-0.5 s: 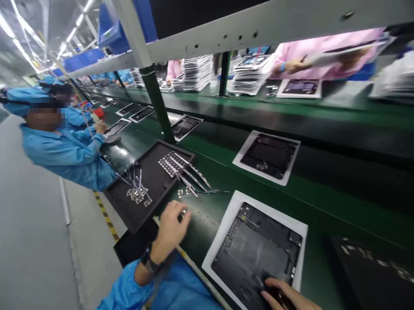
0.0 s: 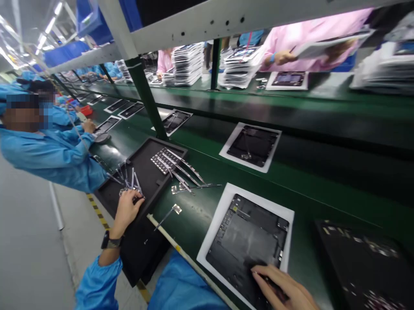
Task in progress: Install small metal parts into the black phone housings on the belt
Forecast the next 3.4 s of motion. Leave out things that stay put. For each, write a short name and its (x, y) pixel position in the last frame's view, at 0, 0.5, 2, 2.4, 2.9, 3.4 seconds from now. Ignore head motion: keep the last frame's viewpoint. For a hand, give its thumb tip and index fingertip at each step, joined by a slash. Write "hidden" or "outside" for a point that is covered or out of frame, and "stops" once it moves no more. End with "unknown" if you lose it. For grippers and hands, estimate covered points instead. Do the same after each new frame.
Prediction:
black flex cable with small metal board: (136, 187) hidden (258, 257) (258, 253) stops

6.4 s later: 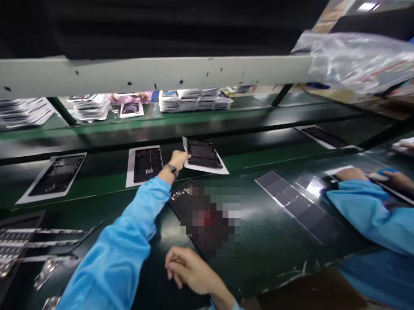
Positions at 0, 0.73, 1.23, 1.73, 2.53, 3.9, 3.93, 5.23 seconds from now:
black housing on white foam sheet: (204, 154) (148, 250) stops
black flex cable with small metal board: outside outside outside (100, 254) (139, 243) (144, 244) stops
left hand: (193, 151)/(190, 153) (100, 274)/(105, 262) (53, 301)/(46, 309) (104, 251)/(104, 245) (149, 233)/(148, 229) (151, 235)/(150, 232) stops
right hand: (166, 265)/(166, 270) (201, 212)/(205, 214) (201, 207)/(204, 208) (192, 208)/(195, 212) (153, 237)/(154, 244) (153, 236)/(154, 243) (153, 237)/(154, 243) (149, 239)/(160, 232)

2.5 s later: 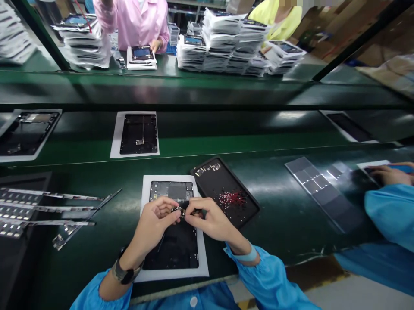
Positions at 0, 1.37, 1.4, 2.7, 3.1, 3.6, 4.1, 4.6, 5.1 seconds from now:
black flex cable with small metal board: (169, 220) (173, 221) (173, 221) (176, 219) (177, 219) (174, 216) (163, 214) (183, 219) (185, 224)
left hand: (182, 212)/(179, 207) (182, 213)/(179, 209) (182, 213)/(179, 209) (183, 213)/(181, 210) (183, 215)/(181, 213) (178, 214)/(176, 210) (145, 218)/(134, 208) (170, 238)/(177, 239) (176, 243)/(180, 251)
right hand: (186, 216)/(188, 223) (184, 215)/(185, 221) (184, 215)/(185, 221) (183, 219)/(190, 211) (182, 219)/(189, 212) (189, 217)/(192, 211) (191, 247)/(190, 251) (185, 247)/(183, 251) (185, 250)/(184, 255)

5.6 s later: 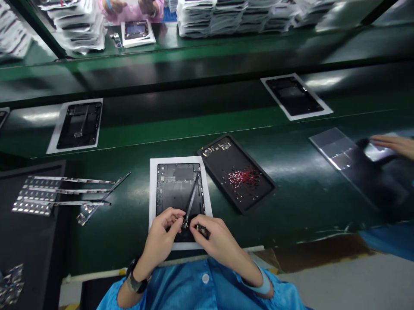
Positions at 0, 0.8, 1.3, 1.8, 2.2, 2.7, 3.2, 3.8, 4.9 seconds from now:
black housing on white foam sheet: (180, 201) (180, 201) (180, 201) (180, 201) (180, 201) (180, 201) (180, 201) (180, 201) (167, 163)
black flex cable with small metal board: (191, 201) (190, 201) (189, 202) (188, 202) (187, 202) (192, 204) (192, 204) (193, 204) (162, 170)
left hand: (183, 217)/(187, 217) (184, 222)/(183, 222) (183, 221)/(181, 220) (185, 221)/(183, 221) (184, 221)/(182, 221) (186, 224)/(186, 224) (187, 225)/(187, 226) (188, 225)/(189, 227) (164, 124)/(165, 128)
right hand: (193, 227)/(190, 233) (192, 228)/(188, 235) (191, 226)/(188, 231) (190, 225)/(187, 230) (196, 224)/(190, 220) (193, 230)/(197, 224) (192, 231)/(198, 226) (191, 230)/(197, 227) (252, 172)/(241, 174)

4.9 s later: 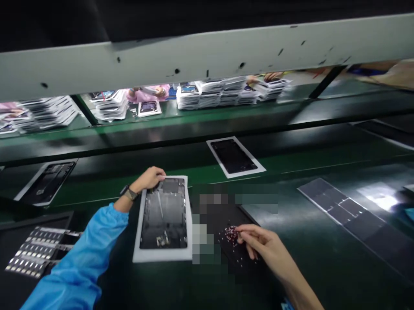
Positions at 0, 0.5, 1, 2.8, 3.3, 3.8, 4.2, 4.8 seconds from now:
black housing on white foam sheet: (164, 214) (153, 167) (133, 169) stops
black housing on white foam sheet: (234, 156) (234, 156) hidden (172, 263) stops
black flex cable with small metal board: (161, 217) (160, 160) (119, 182) stops
black flex cable with small metal board: hidden hidden hidden (81, 270) (108, 266) (140, 263) (169, 259) (172, 266)
left hand: (163, 177)/(164, 180) (159, 140)/(156, 143) unknown

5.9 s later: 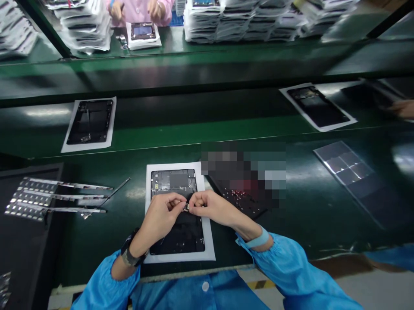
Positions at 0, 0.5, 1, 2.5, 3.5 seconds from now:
black flex cable with small metal board: (179, 215) (173, 216) (179, 208) (165, 212) (180, 215)
left hand: (185, 203)/(188, 205) (182, 196)/(184, 197) (184, 196)/(186, 195) (158, 232)/(153, 229) (183, 240)/(186, 247)
right hand: (188, 211)/(191, 211) (194, 201)/(192, 197) (191, 203)/(194, 198) (191, 236)/(189, 241) (187, 240)/(188, 246)

